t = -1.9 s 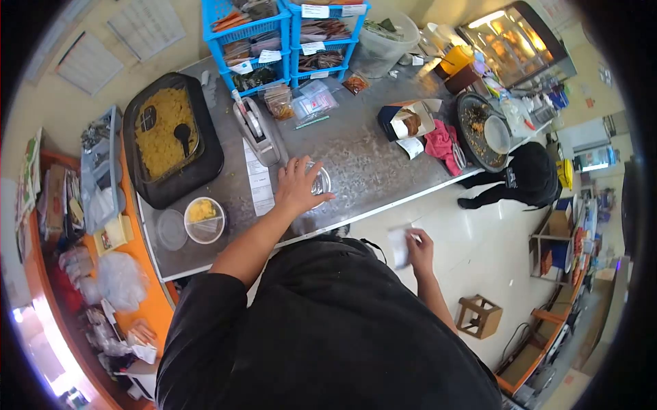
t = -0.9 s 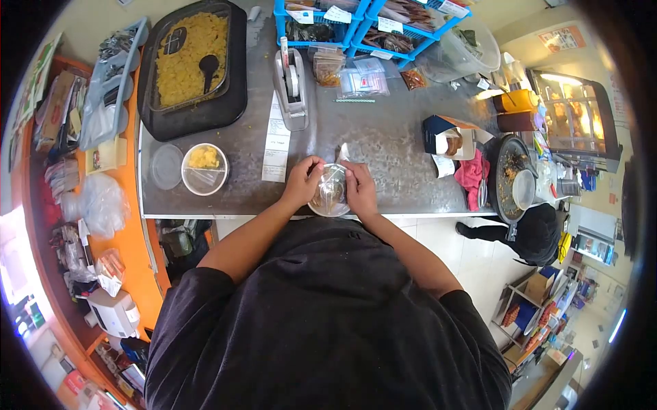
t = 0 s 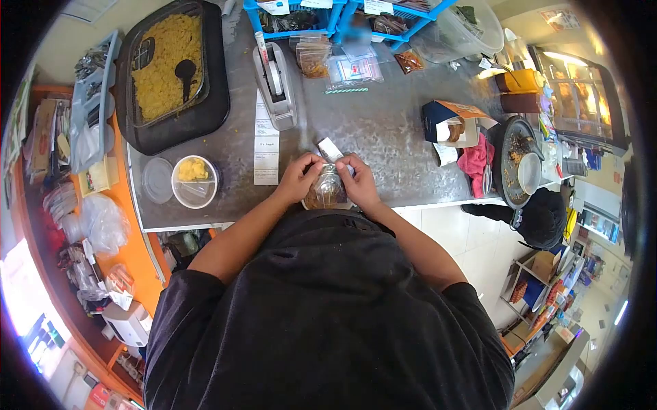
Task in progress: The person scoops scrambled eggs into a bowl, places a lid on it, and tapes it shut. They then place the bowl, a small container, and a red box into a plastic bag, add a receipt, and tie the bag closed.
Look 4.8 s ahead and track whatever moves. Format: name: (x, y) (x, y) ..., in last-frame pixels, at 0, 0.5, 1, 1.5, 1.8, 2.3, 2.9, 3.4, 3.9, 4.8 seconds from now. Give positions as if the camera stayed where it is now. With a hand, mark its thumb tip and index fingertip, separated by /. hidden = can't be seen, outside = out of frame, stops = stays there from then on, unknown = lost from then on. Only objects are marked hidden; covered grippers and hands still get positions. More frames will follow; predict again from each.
printed paper receipt: (330, 150) (347, 155) (388, 205) (395, 199) (306, 228) (269, 206) (267, 197) (278, 171) (281, 160) (281, 160)
left hand: (320, 164)/(322, 166) (342, 208)/(346, 166) (343, 212)/(363, 181) (326, 178)/(318, 143) (295, 195)/(292, 162) (260, 214)/(239, 194) (266, 191)/(254, 169) (280, 160)/(274, 139) (258, 163)/(250, 148) (318, 186)/(310, 178)
right hand: (338, 165)/(338, 168) (338, 162)/(338, 156) (392, 185)/(390, 177) (397, 197)/(412, 171) (320, 213)/(305, 178) (277, 182)/(263, 171) (278, 149)/(292, 120) (275, 122)/(296, 99) (282, 136)/(296, 110) (353, 178)/(351, 162)

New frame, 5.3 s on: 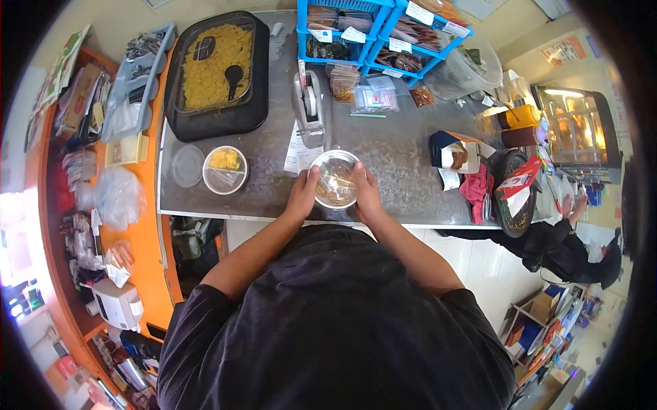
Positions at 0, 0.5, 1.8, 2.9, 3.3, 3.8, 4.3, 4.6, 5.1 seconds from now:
blue paper bowl with clear lid: (336, 179) (336, 184) (332, 184) (343, 170) (345, 171) (340, 166) (332, 175) (328, 177) (320, 171)
left hand: (313, 167)/(317, 174) (311, 158)/(323, 171) (313, 160)/(320, 169) (334, 177)/(320, 166) (347, 196)/(327, 165) (343, 186)/(321, 163) (304, 160)/(312, 164) (310, 123)/(304, 132) (344, 212)/(335, 213)
right hand: (358, 163)/(346, 165) (354, 166)/(346, 169) (357, 162)/(341, 167) (371, 156)/(353, 157) (372, 158)/(356, 159) (356, 159)/(353, 158) (357, 158)/(344, 162) (348, 159)/(339, 164) (340, 151)/(332, 158)

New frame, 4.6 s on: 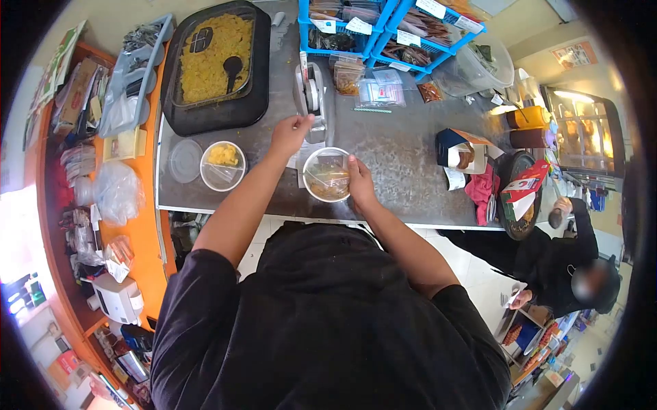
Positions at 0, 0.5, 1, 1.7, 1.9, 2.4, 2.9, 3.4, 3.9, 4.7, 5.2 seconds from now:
blue paper bowl with clear lid: (330, 174) (322, 167) (322, 162) (324, 168) (334, 203) (337, 223) (351, 214) (331, 259) (273, 194) (256, 151) (239, 156)
left hand: (312, 118)/(306, 127) (344, 216)/(335, 216) (331, 231)/(326, 229) (307, 169)/(306, 158) (310, 157)/(312, 154) (327, 151)/(327, 157) (346, 173)/(343, 179) (331, 228)/(339, 228) (192, 209)/(196, 208) (245, 212)/(245, 192) (244, 211)/(238, 201)
right hand: (351, 156)/(341, 161) (342, 147)/(334, 154) (346, 142)/(331, 150) (351, 148)/(335, 153) (356, 181)/(342, 183) (360, 203)/(346, 208) (382, 208)/(366, 183) (362, 280)/(341, 229) (295, 185)/(292, 182) (307, 145)/(279, 140) (327, 133)/(263, 131)

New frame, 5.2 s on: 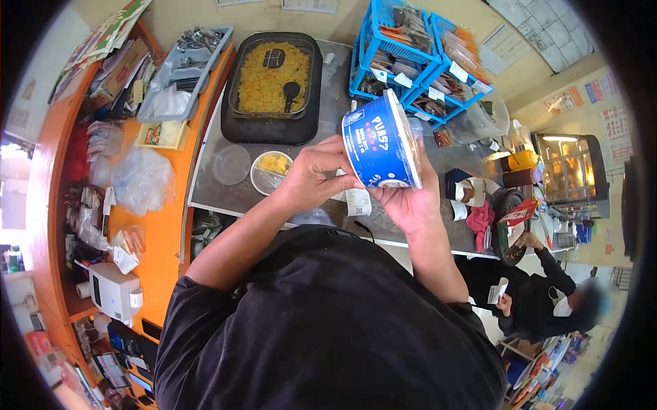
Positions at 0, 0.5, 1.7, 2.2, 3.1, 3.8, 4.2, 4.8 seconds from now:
blue paper bowl with clear lid: (382, 141) (387, 149) (345, 153) (333, 190) (327, 197) stops
printed paper receipt: (358, 202) (358, 202) (358, 202) (367, 199) (387, 192) (423, 160) stops
long printed paper receipt: (340, 169) (340, 169) (340, 169) (340, 169) (340, 169) (344, 183) (355, 180) (359, 185)
left hand: (362, 184)/(361, 176) (371, 186)/(359, 173) (297, 142)/(336, 152) (271, 164)/(284, 165) (326, 167)/(329, 160) (338, 178)/(333, 167) (344, 170)/(342, 162) (357, 167)/(350, 145)
right hand: (424, 142)/(384, 134) (418, 154)/(380, 143) (401, 149)/(377, 138) (348, 180)/(349, 179) (388, 224)/(391, 213) (346, 194)/(351, 190) (360, 196)/(354, 192) (371, 211)/(366, 198)

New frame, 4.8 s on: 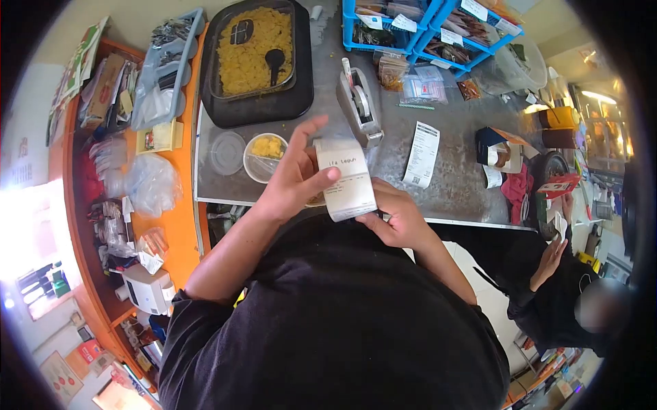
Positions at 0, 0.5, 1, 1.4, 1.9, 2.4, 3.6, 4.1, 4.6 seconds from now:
long printed paper receipt: (345, 179) (360, 152) (345, 167) (346, 180) (346, 186) (344, 186) (329, 193) (333, 208) (329, 155)
left hand: (332, 164)/(327, 128) (352, 191)/(351, 131) (347, 202)/(336, 129) (346, 203)/(333, 131) (347, 202)/(337, 137) (346, 199)/(331, 139) (319, 197)/(326, 192) (323, 192)/(319, 179) (324, 186)/(315, 159)
right hand: (359, 216)/(353, 200) (382, 184)/(386, 141) (370, 177)/(378, 131) (375, 171)/(380, 128) (373, 173)/(375, 132) (368, 170)/(368, 134) (354, 204)/(360, 202) (354, 210)/(358, 208) (374, 191)/(404, 107)

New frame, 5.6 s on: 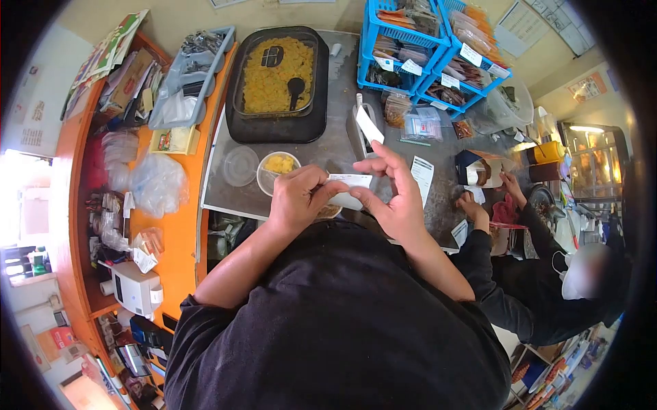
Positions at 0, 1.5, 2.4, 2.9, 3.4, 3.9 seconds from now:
blue paper bowl with clear lid: (328, 209) (322, 198) stops
long printed paper receipt: (346, 199) (169, 187) (160, 216) (182, 224) (199, 231) (285, 224)
small receipt paper strip: (369, 126) (355, 159) (262, 179) (270, 177) stops
small receipt paper strip: (350, 180) (307, 195) (286, 203) (286, 203) (286, 203) hidden
left hand: (344, 187)/(323, 187) (138, 195)/(157, 181) (141, 216)/(152, 203) (165, 205)/(170, 177) (200, 248)/(196, 202) (276, 215)/(279, 194)
right hand: (355, 191)/(372, 145) (326, 185)/(349, 165) (261, 173)/(272, 152) (182, 226)/(182, 219) (204, 226)/(201, 214) (291, 229)/(298, 207)

